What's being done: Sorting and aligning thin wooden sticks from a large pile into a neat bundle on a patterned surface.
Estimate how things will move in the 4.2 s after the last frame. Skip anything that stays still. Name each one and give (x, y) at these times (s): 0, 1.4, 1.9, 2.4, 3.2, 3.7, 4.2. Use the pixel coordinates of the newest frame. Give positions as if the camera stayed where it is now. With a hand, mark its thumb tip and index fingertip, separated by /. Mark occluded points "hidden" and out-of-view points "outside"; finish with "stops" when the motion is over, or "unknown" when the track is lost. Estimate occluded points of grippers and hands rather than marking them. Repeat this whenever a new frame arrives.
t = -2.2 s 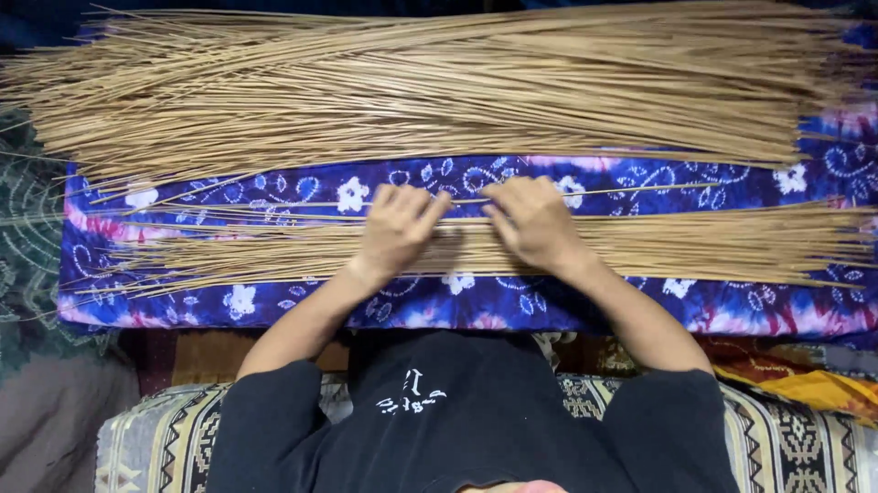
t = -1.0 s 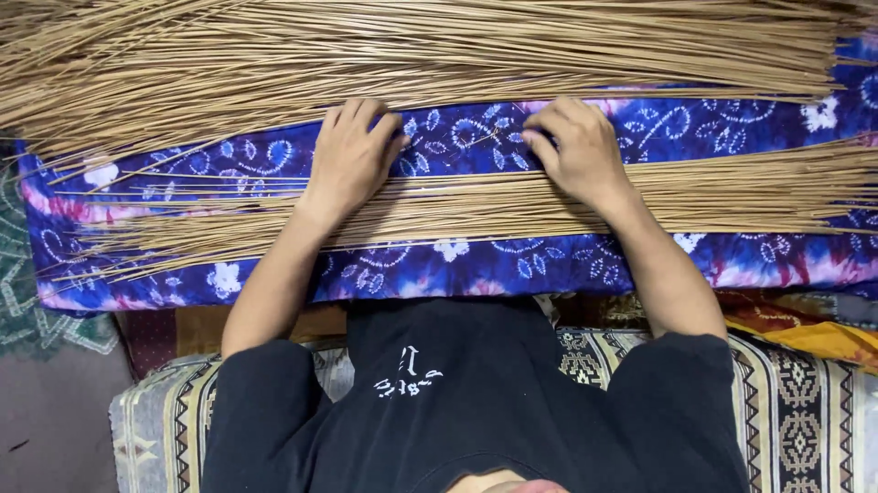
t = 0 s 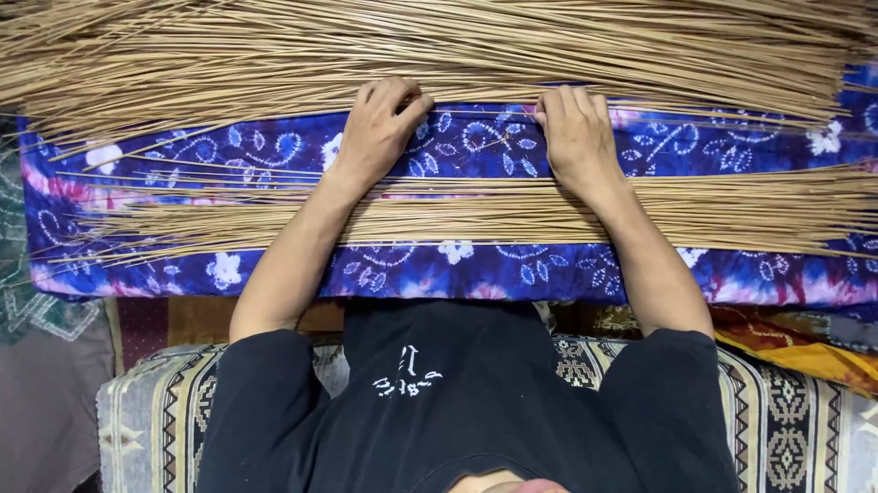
thin wooden stick: (480, 112) (466, 181) hidden hidden hidden hidden hidden
thin wooden stick: hidden hidden hidden (471, 103) (481, 184) hidden hidden
left hand: (422, 108)/(426, 100) (384, 182)/(377, 163) (411, 102)/(402, 93) (394, 94)/(396, 85) (402, 187)/(406, 184) (396, 178)/(396, 169) (388, 118)/(378, 117)
right hand: (536, 110)/(544, 119) (546, 191)/(548, 179) (530, 102)/(538, 98) (541, 106)/(547, 107) (559, 192)/(555, 186) (545, 167)/(542, 158) (534, 114)/(544, 120)

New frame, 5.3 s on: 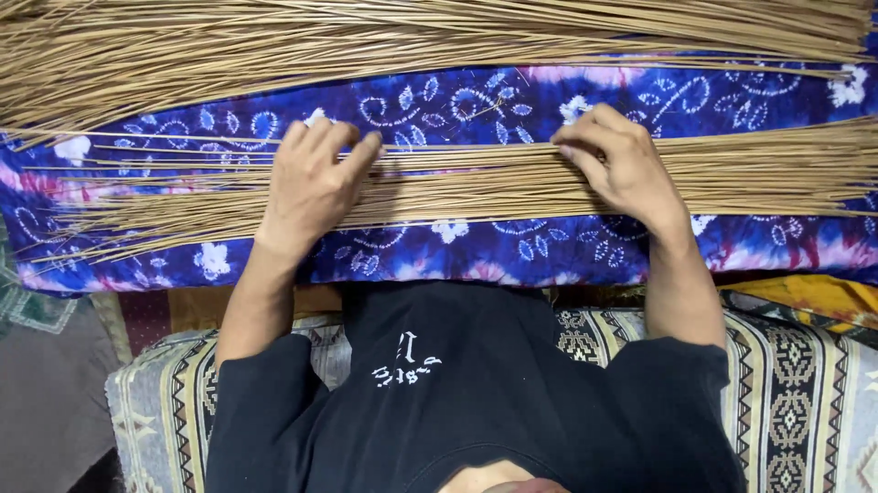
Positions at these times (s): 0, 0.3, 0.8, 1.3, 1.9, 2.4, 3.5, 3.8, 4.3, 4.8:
thin wooden stick: (466, 147) (464, 170) hidden hidden hidden hidden hidden hidden hidden hidden
thin wooden stick: hidden hidden hidden (463, 48) (470, 109) (489, 174) hidden hidden hidden hidden
thin wooden stick: hidden hidden hidden hidden hidden hidden (488, 64) (484, 84) (493, 74) (489, 101)
left hand: (370, 149)/(371, 146) (382, 187)/(379, 182) (398, 33)/(391, 17) (361, 27)/(378, 17) (343, 115)/(357, 104) (421, 180)/(421, 180) (411, 83)/(411, 71) (410, 83)/(407, 71) (410, 78)/(398, 73) (400, 96)/(399, 78)
right hand: (561, 151)/(559, 141) (556, 173)/(556, 165) (548, 34)/(555, 30) (549, 50)/(548, 44) (575, 111)/(578, 103) (551, 177)/(560, 171) (563, 69)/(570, 68) (561, 97)/(572, 89) (595, 73)/(586, 74) (612, 107)/(605, 96)

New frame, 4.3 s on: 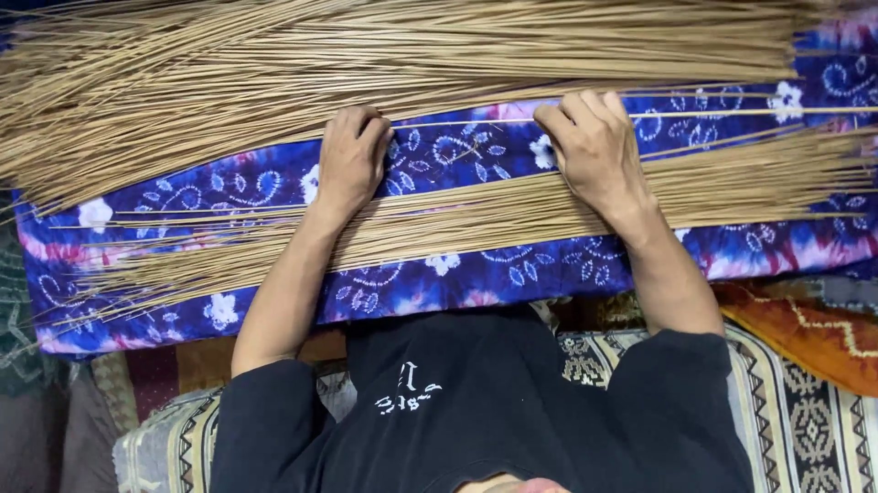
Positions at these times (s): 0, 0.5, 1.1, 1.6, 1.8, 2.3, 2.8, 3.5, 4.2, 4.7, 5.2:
thin wooden stick: (464, 122) (461, 143) (467, 190) hidden hidden hidden hidden hidden hidden hidden hidden
thin wooden stick: hidden hidden hidden hidden hidden (450, 71) (455, 101) (484, 174) hidden hidden hidden
thin wooden stick: hidden hidden hidden hidden hidden hidden hidden (453, 152) (464, 152) (471, 144) (468, 144)
left hand: (393, 131)/(383, 128) (384, 145)/(381, 130) (392, 212)/(388, 202) (378, 94)/(370, 79) (384, 86)/(370, 65) (377, 83)/(364, 58) (365, 80)/(361, 77) (376, 196)/(379, 185) (373, 174)/(366, 164) (398, 157)/(390, 152) (393, 155)/(389, 151)
right hand: (549, 113)/(542, 114) (570, 140)/(563, 131) (564, 181)/(563, 174) (530, 77)/(536, 70) (532, 66)/(538, 68) (524, 72)/(536, 74) (544, 114)/(557, 114) (604, 156)/(606, 154) (559, 139)/(558, 132) (545, 131)/(552, 131) (536, 140)/(543, 138)

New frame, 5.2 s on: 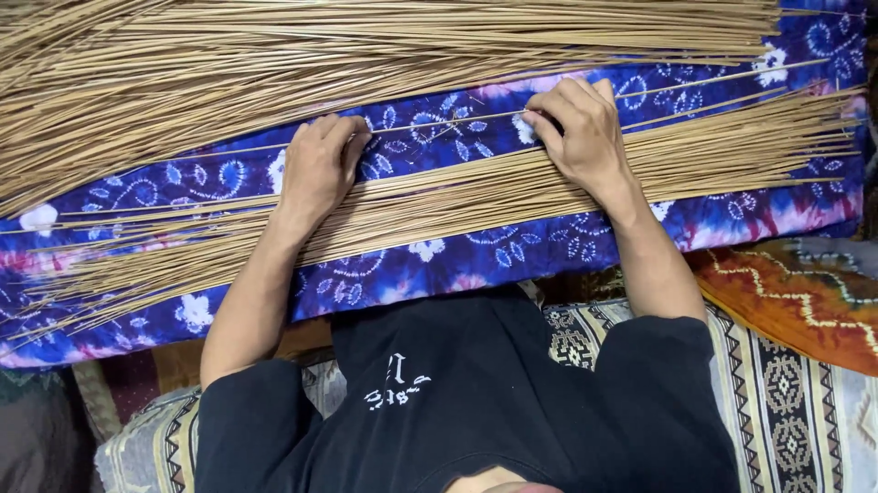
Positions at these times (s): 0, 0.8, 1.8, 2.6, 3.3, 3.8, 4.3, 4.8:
thin wooden stick: (450, 122) (478, 164) (460, 179) hidden hidden hidden hidden hidden
thin wooden stick: hidden hidden hidden (416, 44) (426, 86) (440, 153) (450, 186) hidden
left hand: (368, 137)/(364, 132) (389, 193)/(390, 175) (385, 207)/(381, 202) (338, 49)/(326, 38) (296, 91)/(332, 73) (331, 178)/(337, 174) (354, 209)/(354, 206) (361, 111)/(353, 103)
right hand: (523, 114)/(530, 111) (559, 151)/(563, 142) (534, 170)/(533, 153) (494, 45)/(501, 45) (518, 71)/(532, 68) (542, 133)/(544, 128) (544, 178)/(543, 172) (500, 79)/(510, 72)

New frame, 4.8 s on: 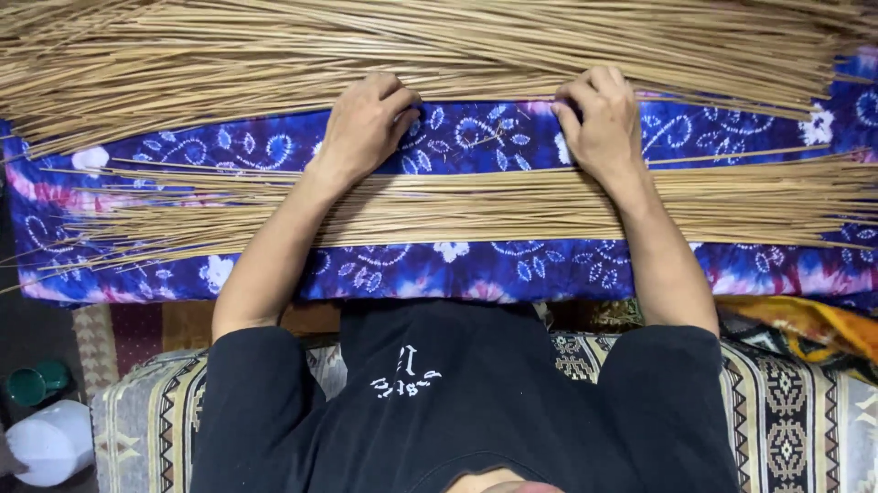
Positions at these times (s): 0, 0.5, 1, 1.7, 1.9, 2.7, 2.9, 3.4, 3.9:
thin wooden stick: (487, 97) (481, 109) (494, 111) (494, 177) (492, 190) hidden hidden hidden hidden
thin wooden stick: hidden hidden hidden hidden hidden hidden (483, 52) (482, 61) (496, 75)
left hand: (416, 112)/(410, 103) (414, 108)/(410, 96) (410, 110)/(390, 108) (384, 183)/(398, 168) (388, 205)/(390, 198) (408, 54)/(398, 32) (406, 53)/(397, 29) (404, 45)/(393, 32) (378, 55)/(401, 54)
right hand: (552, 103)/(562, 97) (548, 111)/(561, 110) (580, 119)/(582, 113) (607, 177)/(609, 175) (601, 188)/(604, 182) (567, 65)/(572, 65) (561, 65)/(571, 63) (571, 66)/(565, 73) (586, 76)/(586, 81)

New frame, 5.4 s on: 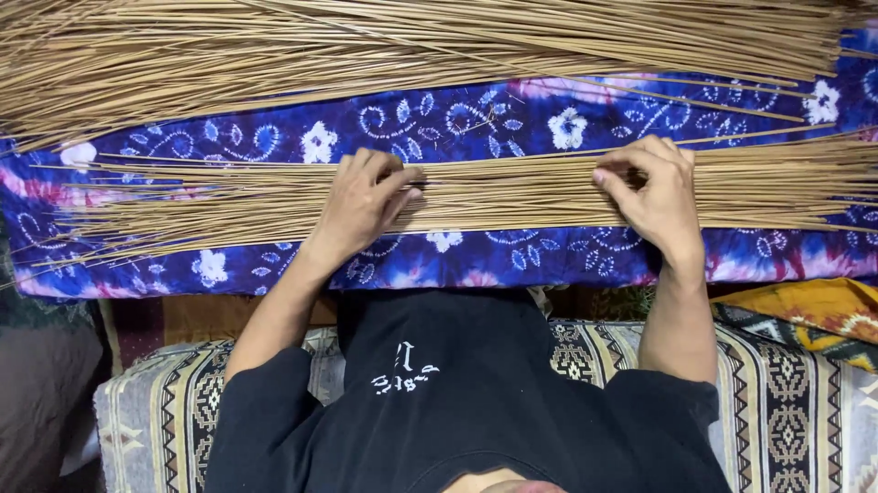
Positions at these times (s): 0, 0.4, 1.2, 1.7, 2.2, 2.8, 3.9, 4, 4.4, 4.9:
thin wooden stick: hidden hidden (482, 98) (483, 179) hidden hidden hidden hidden hidden hidden
thin wooden stick: hidden hidden hidden hidden hidden (481, 40) (494, 107) (498, 125) (496, 164) hidden
left hand: (413, 191)/(415, 180) (410, 48)/(413, 19) (373, 102)/(370, 91) (398, 187)/(407, 182) (402, 135)/(398, 119) (408, 32)/(398, 16) (358, 108)/(399, 88) (361, 139)/(396, 111) (395, 176)/(399, 172) (405, 61)/(396, 42)
right hand: (597, 177)/(600, 167) (554, 82)/(570, 76) (591, 98)/(607, 103) (561, 182)/(561, 177) (559, 127)/(563, 123) (552, 47)/(560, 46) (605, 108)/(641, 112) (599, 120)/(634, 124) (582, 165)/(608, 159) (567, 61)/(576, 60)

